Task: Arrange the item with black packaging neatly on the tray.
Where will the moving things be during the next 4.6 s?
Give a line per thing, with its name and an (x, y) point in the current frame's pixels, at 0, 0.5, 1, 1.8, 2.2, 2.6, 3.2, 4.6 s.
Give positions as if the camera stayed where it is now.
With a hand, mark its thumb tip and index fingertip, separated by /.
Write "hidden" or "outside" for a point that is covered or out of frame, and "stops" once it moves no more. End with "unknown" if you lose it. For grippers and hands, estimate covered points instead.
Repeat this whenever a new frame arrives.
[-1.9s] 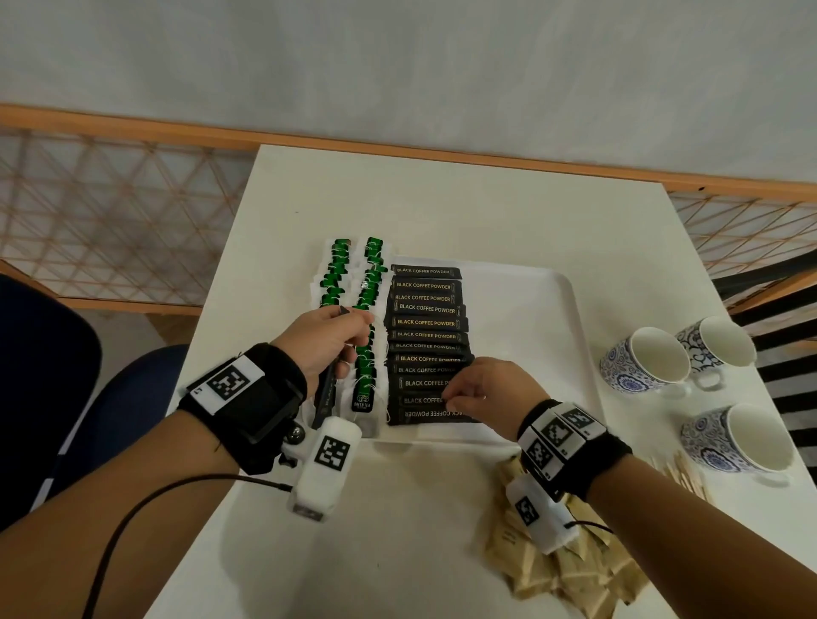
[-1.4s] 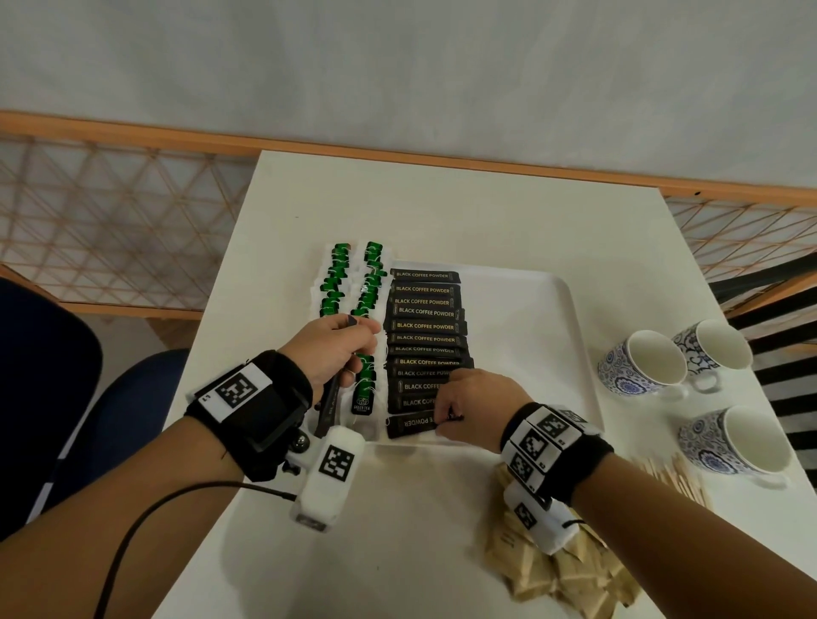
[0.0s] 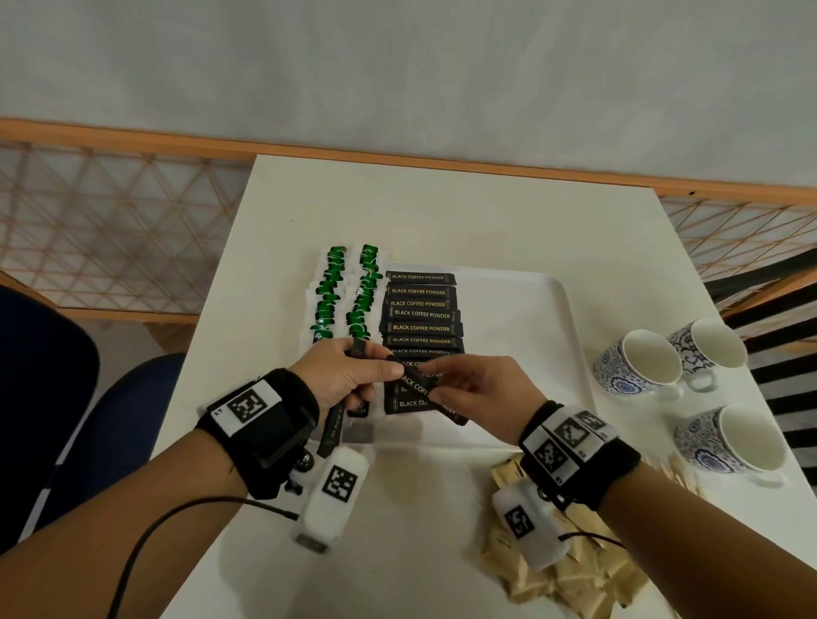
black coffee stick sachet: (434, 393) (424, 410) (430, 414) (430, 414) hidden hidden hidden hidden
black coffee stick sachet: (340, 406) (357, 390) (395, 381) (440, 370) (427, 410) (423, 420) hidden hidden
black coffee stick sachet: (334, 413) (344, 400) (370, 412) (332, 433) (330, 422) (327, 410) (397, 396) (437, 437)
left hand: (399, 369)/(389, 360) (349, 352)/(369, 332) (387, 347)/(406, 320) (409, 383)/(406, 376) (399, 362)/(397, 365) (357, 350)/(379, 344) (385, 341)/(415, 326) (432, 421)/(441, 409)
right hand: (430, 392)/(418, 376) (432, 403)/(425, 398) (400, 382)/(395, 380) (440, 360)/(443, 339) (444, 402)/(435, 400) (434, 417)/(434, 411) (401, 396)/(394, 396) (481, 421)/(483, 372)

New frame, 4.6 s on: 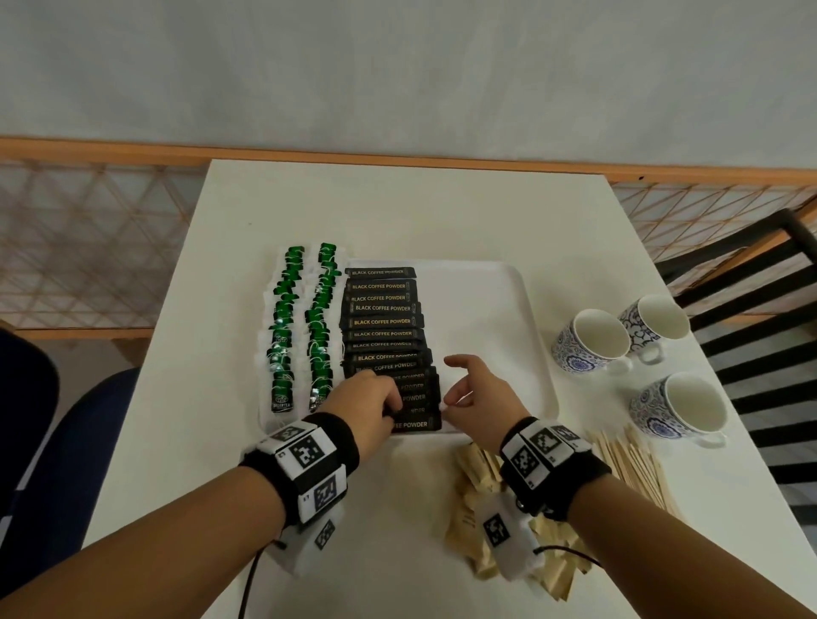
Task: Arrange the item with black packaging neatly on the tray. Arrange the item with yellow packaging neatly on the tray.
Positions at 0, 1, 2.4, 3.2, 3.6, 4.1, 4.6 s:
pile of yellow sugar packets: (517, 526) (517, 526) (540, 509) (498, 519) (494, 521) (493, 517) (489, 522)
left hand: (393, 410)/(402, 398) (405, 393)/(406, 344) (507, 570)/(513, 440) (465, 576)/(421, 477) (449, 564)/(411, 473) (446, 545)/(418, 486) (393, 498)/(374, 515)
right hand: (442, 407)/(442, 359) (444, 359)/(437, 322) (547, 579)/(562, 474) (555, 488)/(535, 444) (576, 511)/(542, 458) (571, 531)/(554, 515) (556, 464)/(525, 451)

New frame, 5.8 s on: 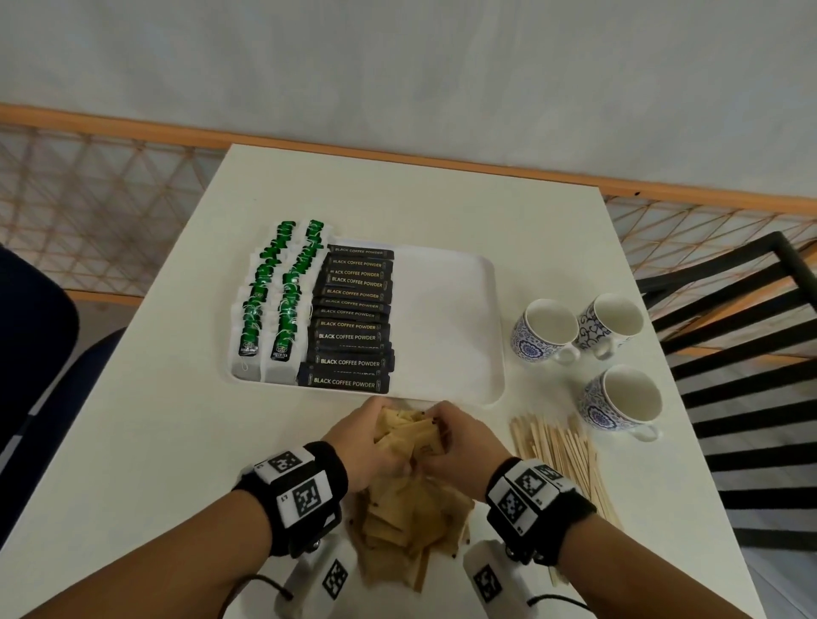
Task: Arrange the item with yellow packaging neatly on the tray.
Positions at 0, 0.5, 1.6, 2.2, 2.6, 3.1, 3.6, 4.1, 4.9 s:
pile of yellow sugar packets: (406, 510) (420, 501) stops
bunch of yellow sugar packets: (406, 437) (386, 429) (346, 356) (335, 296) (343, 274) (335, 277) (329, 276) (337, 296) (366, 307)
yellow sugar packet: hidden hidden (422, 373) (413, 265) (406, 253) stops
left hand: (414, 471)/(405, 414) (406, 441)/(400, 405) (360, 349)/(350, 342) (347, 284)/(340, 280) (356, 263)/(349, 261) (344, 267)/(338, 265) (341, 267)/(333, 265) (351, 284)/(342, 282) (383, 301)/(374, 293)
right hand: (417, 462)/(418, 423) (403, 443)/(412, 405) (432, 380)/(422, 369) (427, 268)/(420, 265) (420, 253)/(419, 252) (423, 254)/(421, 254) (422, 315)/(421, 306) (401, 349)/(397, 336) (387, 289)/(394, 288)

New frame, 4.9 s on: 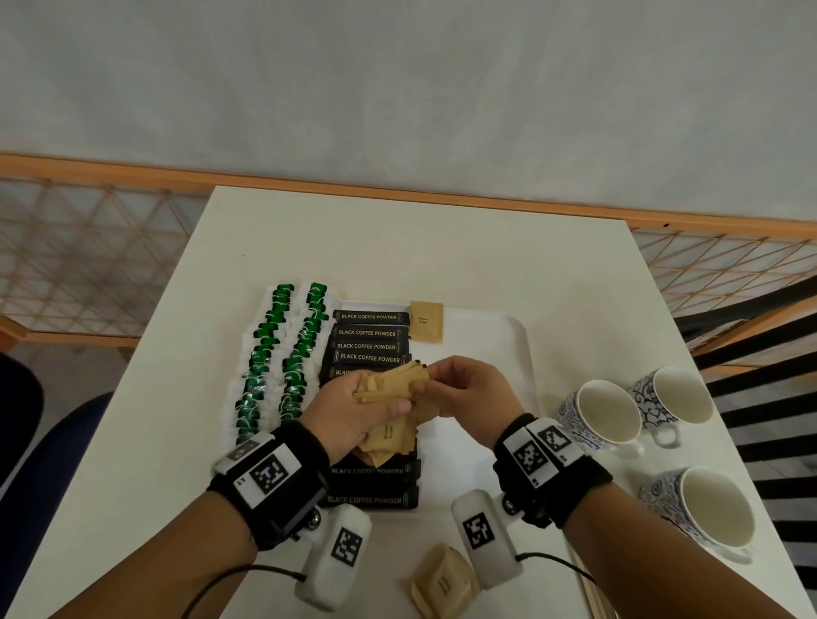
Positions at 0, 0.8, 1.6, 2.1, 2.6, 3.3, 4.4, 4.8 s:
bunch of yellow sugar packets: (387, 408) (366, 390) (374, 402) (376, 397) (358, 379) (371, 382) (374, 393) (363, 384)
yellow sugar packet: (415, 387) (426, 373) (407, 389) (413, 395) (466, 323) (459, 323) (458, 312) (458, 312)
yellow sugar packet: hidden (380, 360) (398, 343) (391, 338) (365, 324) (382, 326) (415, 345) (438, 340)
yellow sugar packet: hidden hidden hidden hidden (362, 394) (373, 396) (379, 407) (365, 394)
left hand: (408, 402)/(396, 387) (381, 372)/(374, 367) (391, 379)/(385, 367) (394, 365)/(391, 356) (370, 355)/(368, 351) (384, 359)/(381, 356) (396, 375)/(385, 364) (366, 360)/(367, 359)
right hand: (412, 385)/(421, 383) (434, 373)/(436, 368) (408, 391)/(418, 351) (419, 383)/(419, 355) (475, 313)/(473, 310) (465, 303)/(465, 304) (416, 352)/(422, 309) (451, 326)/(453, 312)

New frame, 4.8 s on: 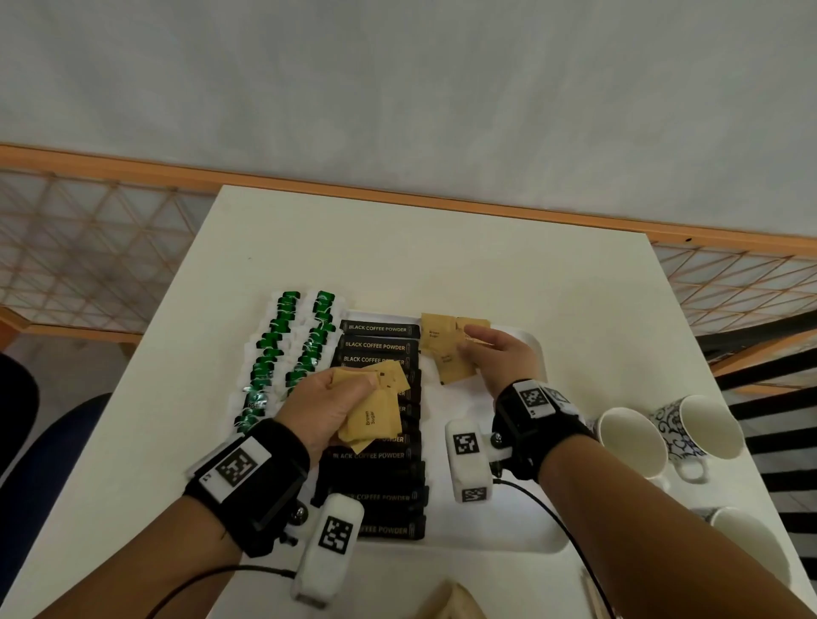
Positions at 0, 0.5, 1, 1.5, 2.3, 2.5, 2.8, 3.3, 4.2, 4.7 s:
bunch of yellow sugar packets: (370, 403) (369, 400) (371, 397) (385, 410) (383, 402) (383, 403) (386, 401) (384, 414) (388, 414) (395, 421)
yellow sugar packet: (453, 361) (435, 354) stops
yellow sugar packet: (373, 416) (374, 406) (390, 400) (425, 394) (472, 357) (471, 356) (471, 357) (478, 351) stops
yellow sugar packet: hidden hidden hidden hidden hidden hidden (404, 369) (412, 378) stops
left hand: (374, 377)/(376, 376) (361, 381)/(373, 373) (381, 374)/(376, 367) (411, 407)/(398, 381) (383, 394)/(395, 375) (384, 394)/(397, 373) (388, 394)/(403, 373) (383, 403)/(398, 381) (396, 405)/(406, 380) (410, 416)/(412, 395)
right hand: (464, 342)/(466, 327) (450, 345)/(453, 332) (443, 335)/(446, 337) (429, 397)/(435, 386) (481, 351)/(482, 353) (481, 350)/(484, 352) (484, 345)/(492, 344) (422, 380)/(424, 367) (416, 401)/(409, 408) (436, 391)/(433, 370)

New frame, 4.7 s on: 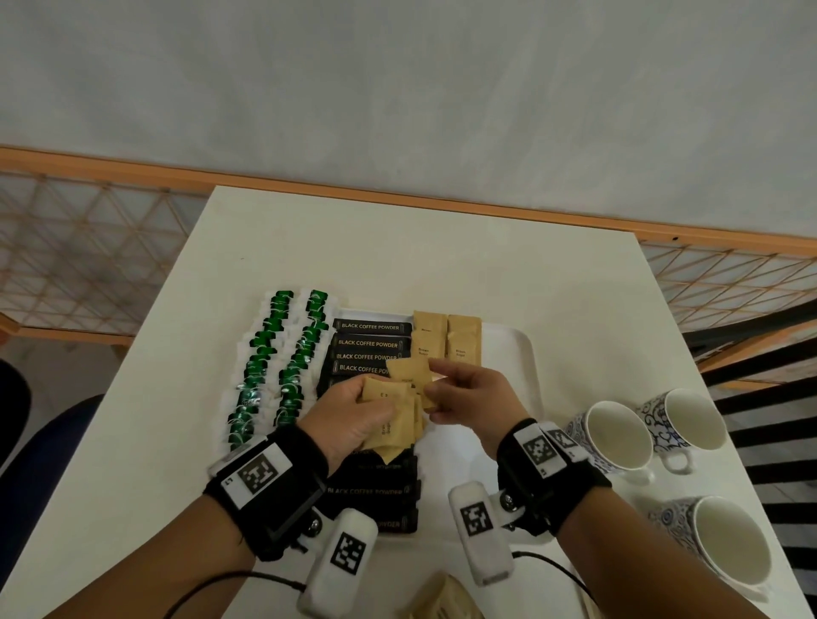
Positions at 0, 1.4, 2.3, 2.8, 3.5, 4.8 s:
yellow sugar packet: (410, 374) hidden (431, 369) stops
yellow sugar packet: hidden (398, 387) (468, 371) (465, 375) hidden (463, 366)
yellow sugar packet: hidden hidden (390, 384) (396, 381) (413, 387) (399, 396)
left hand: (401, 411)/(404, 390) (405, 390)/(394, 383) (390, 391)/(396, 385) (383, 385)/(401, 385) (395, 395)/(410, 398) (399, 393)/(402, 405)
right hand: (427, 387)/(425, 366) (410, 372)/(407, 370) (480, 360)/(477, 364) (477, 365)/(486, 359) (426, 348)/(404, 365) (415, 394)/(411, 374)

